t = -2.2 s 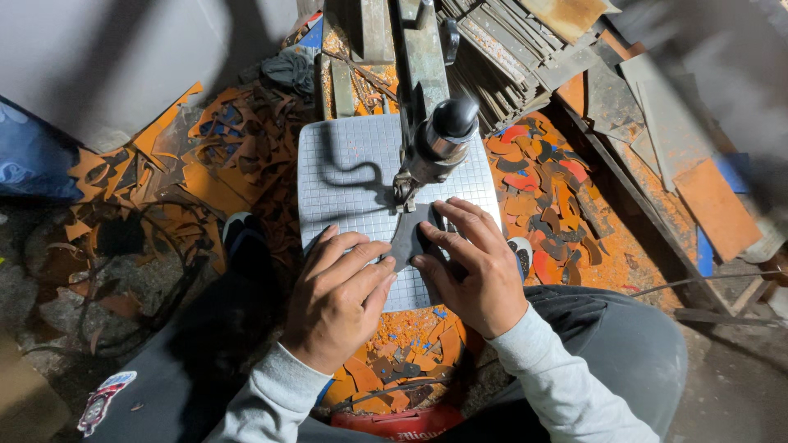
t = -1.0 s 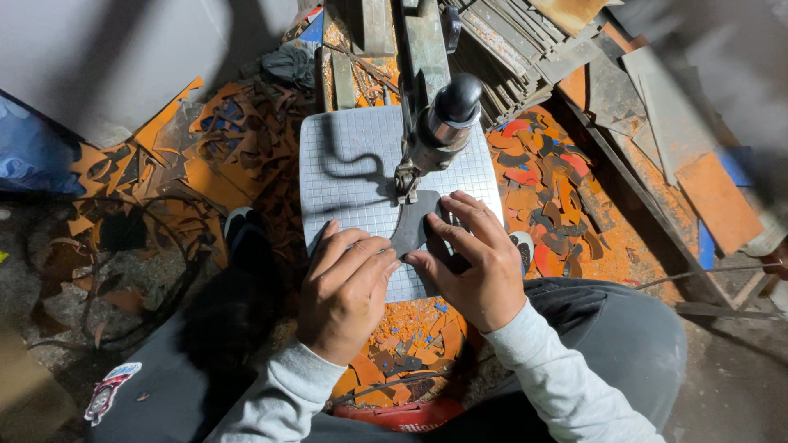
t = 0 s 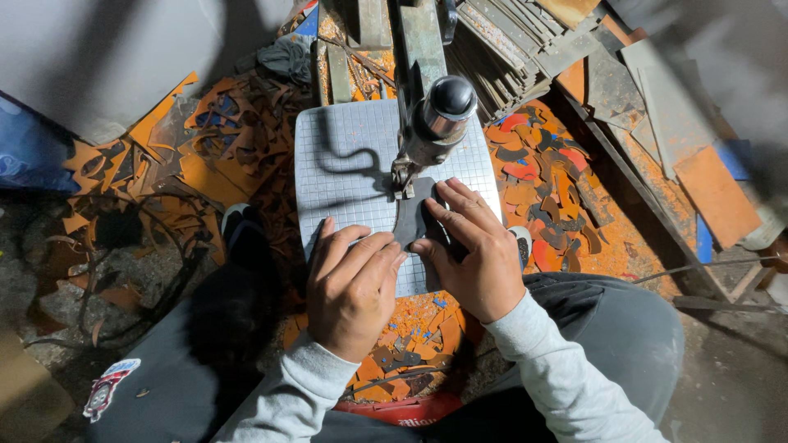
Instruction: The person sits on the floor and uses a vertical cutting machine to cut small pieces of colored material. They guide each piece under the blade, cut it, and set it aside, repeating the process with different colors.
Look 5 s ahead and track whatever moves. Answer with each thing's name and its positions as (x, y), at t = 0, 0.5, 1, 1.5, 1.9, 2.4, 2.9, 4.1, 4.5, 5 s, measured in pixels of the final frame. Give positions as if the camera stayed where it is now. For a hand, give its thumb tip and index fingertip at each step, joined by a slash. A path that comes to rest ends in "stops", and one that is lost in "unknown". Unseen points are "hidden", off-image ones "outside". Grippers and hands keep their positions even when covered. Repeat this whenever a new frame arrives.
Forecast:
curved dark gray sheet piece: (411, 217) (413, 213) (412, 211) (413, 211) (413, 207) (413, 206) (412, 207) (414, 199) stops
left hand: (399, 257)/(397, 243) (404, 254)/(402, 240) (405, 251)/(402, 239) (409, 248)/(403, 238) (409, 245)/(403, 235) (402, 248)/(402, 232) (401, 249)/(402, 229) (375, 207)/(380, 158) stops
right hand: (418, 245)/(429, 202) (418, 242)/(429, 196) (419, 240)/(427, 191) (420, 235)/(425, 187) (425, 238)/(426, 199) (418, 250)/(423, 206) (415, 242)/(423, 202) (421, 232)/(424, 194) (420, 228)/(425, 192) (420, 225)/(426, 192)

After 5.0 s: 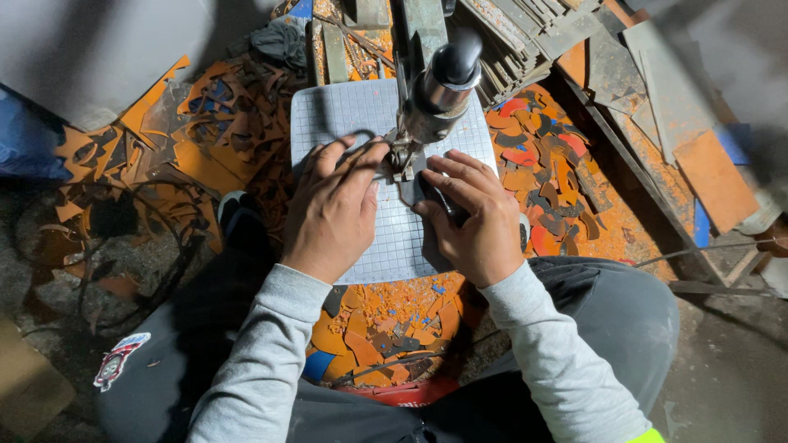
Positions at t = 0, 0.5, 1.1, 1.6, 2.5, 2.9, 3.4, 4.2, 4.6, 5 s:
curved dark gray sheet piece: (414, 175) (414, 168) (408, 164) (396, 153) (386, 142) (384, 140) (380, 136) (376, 130) (390, 115) (461, 120)
left hand: (372, 186)/(382, 143) (370, 184)/(382, 153) (368, 182)/(377, 151) (366, 181)/(374, 150) (364, 178)/(370, 149) (362, 178)/(366, 150) (361, 179)/(365, 150) (361, 180)/(365, 152) (366, 169)/(370, 149) (187, 181)/(165, 166)
right hand: (420, 207)/(426, 174) (422, 203)/(425, 173) (422, 199)/(422, 170) (423, 194)/(422, 167) (427, 185)/(424, 161) (427, 182)/(423, 159) (427, 176)/(425, 151) (430, 154)/(438, 148) (439, 142)/(462, 101) (496, 129)/(490, 149)

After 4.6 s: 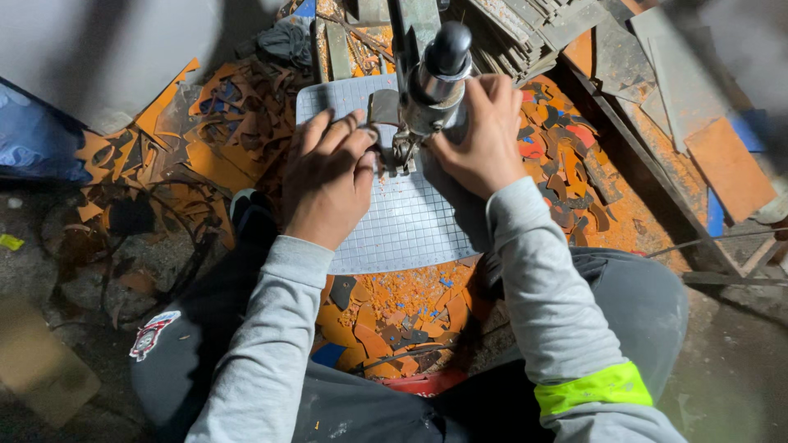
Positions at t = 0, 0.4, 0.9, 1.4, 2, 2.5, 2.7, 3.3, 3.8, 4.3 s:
curved dark gray sheet piece: (387, 107) (458, 112) hidden hidden hidden hidden hidden hidden hidden hidden
left hand: (364, 161)/(367, 140) (191, 175)/(170, 160) (291, 199)/(276, 202) (344, 183)/(334, 181) (392, 245)/(390, 238) (376, 203)/(394, 182) (371, 227)/(383, 195) (386, 229)/(386, 208) (380, 220)/(385, 191) (378, 219)/(384, 186)
right hand: (435, 134)/(458, 93) (492, 120)/(487, 141) (518, 148)/(510, 156) (504, 210)/(496, 194) (509, 190)/(507, 178) (494, 191)/(490, 174) (432, 221)/(443, 190) (425, 210)/(424, 174) (414, 223)/(429, 175) (411, 219)/(430, 174)

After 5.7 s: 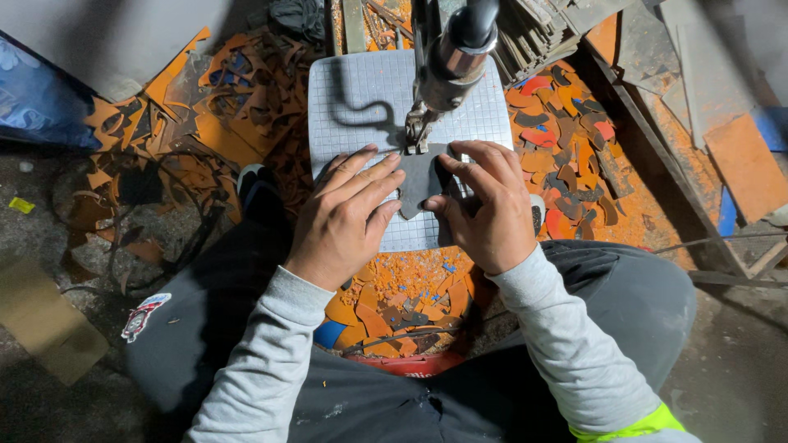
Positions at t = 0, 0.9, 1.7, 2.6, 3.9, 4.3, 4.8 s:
dark gray piece with orange edge: (421, 177) (422, 172) (421, 169) (421, 166) (421, 163) (420, 160) (420, 156)
left hand: (396, 206)/(401, 175) (398, 201)/(401, 173) (397, 197)/(399, 169) (391, 189)/(398, 164) (384, 185)/(397, 156) stops
right hand: (428, 203)/(443, 159) (416, 226)/(440, 175) (411, 212)/(437, 165) (416, 205)/(437, 158) (424, 195)/(438, 154) (425, 192)/(437, 153) (427, 186)/(439, 150)

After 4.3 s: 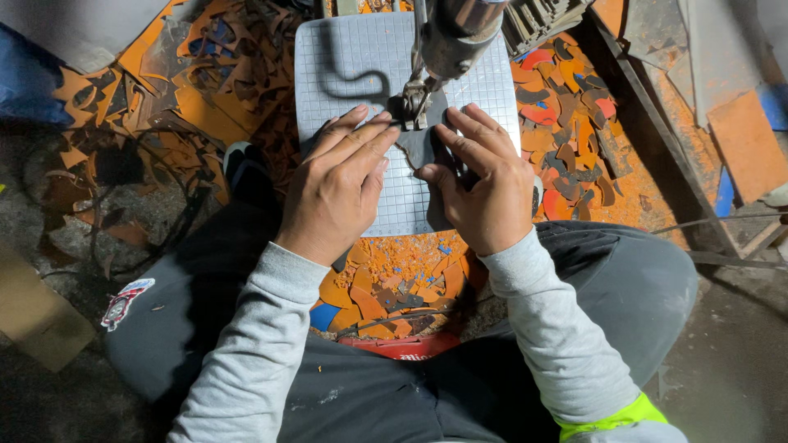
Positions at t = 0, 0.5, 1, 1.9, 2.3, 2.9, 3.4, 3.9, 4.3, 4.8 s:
dark gray piece with orange edge: (420, 137) (419, 133) (417, 126) (407, 106) (402, 102) (396, 94) (391, 90) (386, 85) (389, 71) (458, 93)
left hand: (381, 162)/(392, 128) (379, 160)/(393, 128) (379, 160)/(393, 125) (379, 159)/(393, 127) (383, 154)/(392, 126) (383, 155)/(392, 125) (384, 158)/(392, 124) (389, 156)/(398, 120) (385, 147)/(395, 116) (259, 144)/(231, 121)
right hand: (424, 171)/(438, 129) (427, 165)/(439, 126) (427, 160)/(441, 121) (437, 148)/(444, 115) (440, 143)/(450, 116) (441, 135)/(457, 116) (445, 127)/(461, 111) (444, 117)/(461, 103) (444, 104)/(464, 87) (502, 103)/(483, 91)

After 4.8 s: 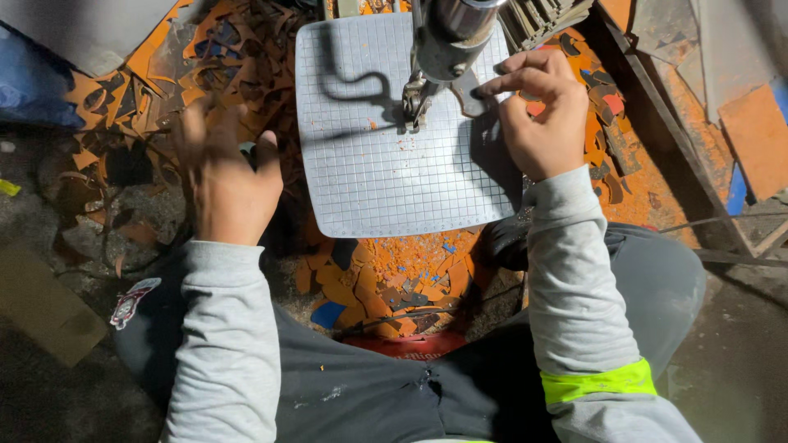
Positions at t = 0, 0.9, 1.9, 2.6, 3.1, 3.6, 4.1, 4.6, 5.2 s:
dark gray piece with a hole: hidden hidden (359, 310) (449, 172) (450, 175) (434, 169) (422, 157) stops
left hand: (268, 141)/(241, 118) (288, 190)/(271, 181) (256, 112)/(258, 106) (417, 206)/(419, 178) (423, 208)/(424, 193) (402, 184)/(405, 159) (388, 172)/(390, 150) stops
right hand: (512, 100)/(492, 89) (419, 199)/(417, 203) (392, 275)/(386, 277) (498, 189)/(489, 173) (486, 184)/(497, 165) (436, 214)/(450, 156) (424, 202)/(441, 144) stops

